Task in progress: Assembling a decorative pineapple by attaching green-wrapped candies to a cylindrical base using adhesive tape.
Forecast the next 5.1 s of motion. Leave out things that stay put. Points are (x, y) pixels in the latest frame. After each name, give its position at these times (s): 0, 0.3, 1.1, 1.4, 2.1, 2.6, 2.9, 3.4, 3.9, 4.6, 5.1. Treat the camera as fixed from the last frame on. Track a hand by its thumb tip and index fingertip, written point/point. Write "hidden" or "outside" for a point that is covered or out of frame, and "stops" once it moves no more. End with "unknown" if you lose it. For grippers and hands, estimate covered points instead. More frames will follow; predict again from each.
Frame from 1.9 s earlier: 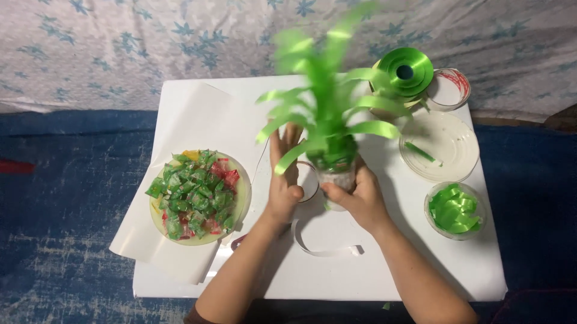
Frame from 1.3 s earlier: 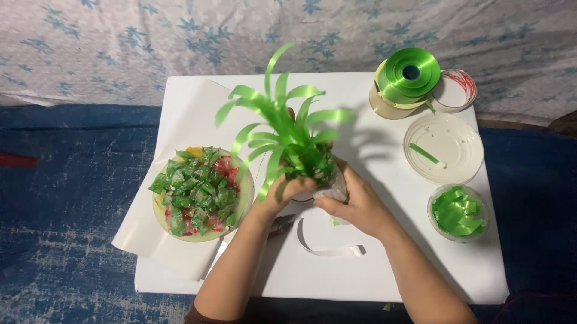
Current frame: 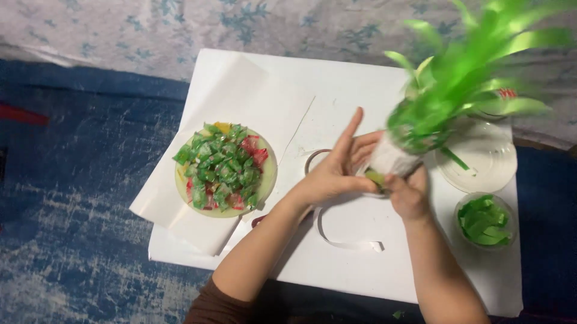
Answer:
craft pineapple with green ribbon leaves: (426, 117) (440, 124) (426, 115) stops
curled white tape backing strip: (338, 244) (338, 244) (352, 248) (349, 256) (278, 98) (275, 112) stops
thin roll of white tape: (325, 170) (325, 170) (325, 170) (325, 170) (328, 171) (339, 162) (338, 174) (346, 172) (351, 182) (344, 179) (350, 187)
red thread snips: (266, 221) (266, 221) (266, 221) (266, 221) (266, 221) (266, 221) (266, 221) (303, 216) (323, 229) (367, 241) (359, 224)
left hand: (376, 195)/(357, 111) (381, 182)/(354, 116) (335, 247)/(338, 245) (325, 255)/(328, 248) (266, 112)/(273, 81) (327, 153)/(340, 136) (326, 164)/(345, 154) (303, 232)/(303, 200) (323, 237)/(328, 221) (381, 258)/(373, 203) (355, 230)/(357, 242)
right hand: (384, 171)/(390, 139) (382, 157)/(406, 131) (381, 154)/(403, 135) (405, 196)/(421, 182) (334, 199)/(333, 194) (365, 182)/(360, 181) (364, 187)/(347, 176) (379, 186)/(362, 196) (389, 200)/(361, 204) (379, 200)/(341, 190) (389, 206)/(357, 210)

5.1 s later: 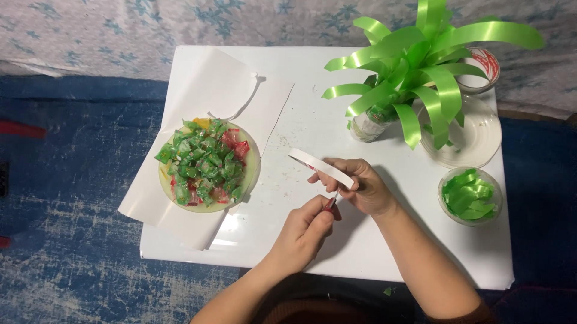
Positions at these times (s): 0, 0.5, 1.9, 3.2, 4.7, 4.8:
thin roll of white tape: (322, 169) (317, 174) (319, 163) (306, 180) stops
red thread snips: (331, 204) (332, 198) (330, 194) (306, 185) (259, 200) (259, 200)
left hand: (328, 211)/(333, 223) (329, 205)/(332, 221) (325, 202)/(334, 222) (304, 192)/(317, 206) (306, 195)/(298, 173) (319, 186)/(312, 169)
right hand: (357, 184)/(331, 192) (347, 190)/(322, 192) (364, 184)/(331, 189) (330, 163)/(327, 160) (324, 167)/(327, 171) (319, 173)/(322, 175)

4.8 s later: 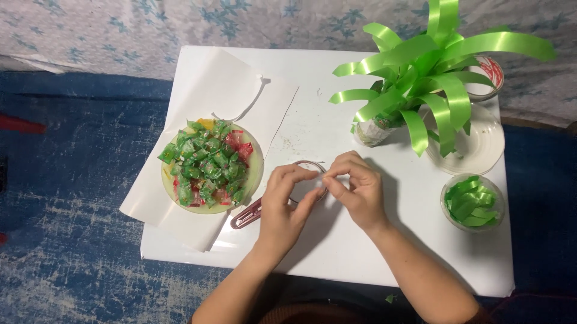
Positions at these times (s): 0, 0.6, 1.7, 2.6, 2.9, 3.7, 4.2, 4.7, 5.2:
green-wrapped candy: hidden hidden hidden (341, 169) (341, 169) (333, 168) (332, 165) (330, 162) (327, 165)
left hand: (322, 191)/(315, 173) (270, 175)/(271, 171) (221, 133)/(213, 101) (340, 161)/(335, 129) (340, 165)/(337, 131) (330, 162)/(333, 131) (329, 159)/(330, 129) (331, 157)/(333, 126) (329, 157)/(325, 119)
right hand: (322, 177)/(325, 180) (324, 176)/(321, 177) (324, 168)/(319, 166) (343, 156)/(341, 163) (339, 158)/(342, 163) (337, 163)/(339, 163) (335, 160)/(337, 161) (338, 157)/(338, 156) (329, 157)/(329, 159)

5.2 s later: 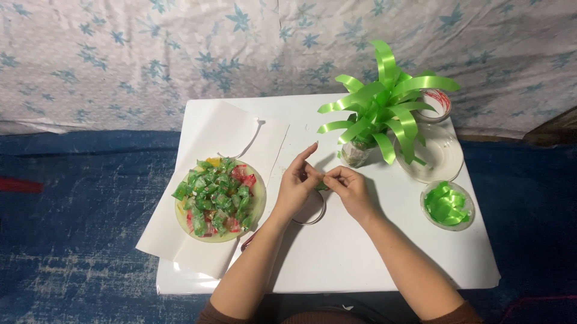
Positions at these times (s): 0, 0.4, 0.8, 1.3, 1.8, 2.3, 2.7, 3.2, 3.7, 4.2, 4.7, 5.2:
green-wrapped candy: (322, 184) (322, 183) (318, 176) (316, 183) (315, 179) (315, 179) (316, 179) (318, 176) (315, 179) (324, 175) (327, 172) (330, 166)
left hand: (323, 176)/(316, 146) (322, 176)/(314, 148) (317, 170)/(308, 144) (320, 175)/(310, 145) (319, 169)/(307, 145) (318, 169)/(306, 146) (319, 169)/(310, 148) (314, 170)/(310, 148) (314, 169)/(297, 145) (318, 168)/(308, 149) (328, 179)/(315, 149) (311, 168)/(308, 146)
right hand: (323, 178)/(323, 179) (328, 172)/(326, 180) (316, 180)/(319, 187) (313, 185)/(318, 193) (314, 182)/(318, 190) (314, 182)/(319, 190) (316, 183)/(321, 191) (317, 180)/(321, 189) (323, 178)/(317, 191) (326, 181)/(328, 189) (331, 177)/(333, 186) (333, 168)/(330, 177)

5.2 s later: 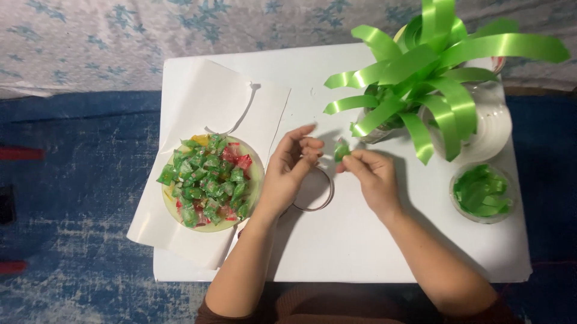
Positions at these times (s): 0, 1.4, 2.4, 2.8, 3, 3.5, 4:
left hand: (317, 157)/(313, 128) (329, 158)/(328, 159) (333, 165)/(323, 138) (332, 163)/(322, 136) (327, 155)/(328, 150) (329, 159)/(330, 159) (329, 163)/(329, 165)
right hand: (344, 155)/(340, 165) (340, 161)/(334, 166) (339, 161)/(335, 166) (341, 161)/(339, 167) (344, 156)/(341, 160) (339, 160)/(339, 162) (339, 165)/(340, 167)

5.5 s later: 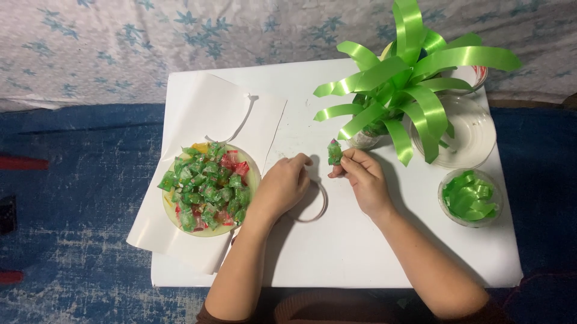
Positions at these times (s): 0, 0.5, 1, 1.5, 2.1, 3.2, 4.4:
craft pineapple with green ribbon leaves: (387, 97) (387, 97) (387, 97) (387, 97) (387, 97) (338, 132) (329, 137)
green-wrapped candy: (334, 153) (332, 173) (322, 167) (324, 166) (299, 147) (318, 162) (325, 163)
left hand: (302, 173)/(307, 165) (325, 177)/(323, 136) (325, 171)/(317, 142) (327, 172)/(318, 142) (294, 149)/(286, 136) (314, 165)/(306, 151) (323, 167)/(314, 153)
right hand: (344, 158)/(337, 164) (333, 180)/(330, 187) (329, 174)/(330, 168) (330, 170)/(331, 173) (370, 160)/(390, 148) (325, 170)/(331, 139) (320, 180)/(335, 134)

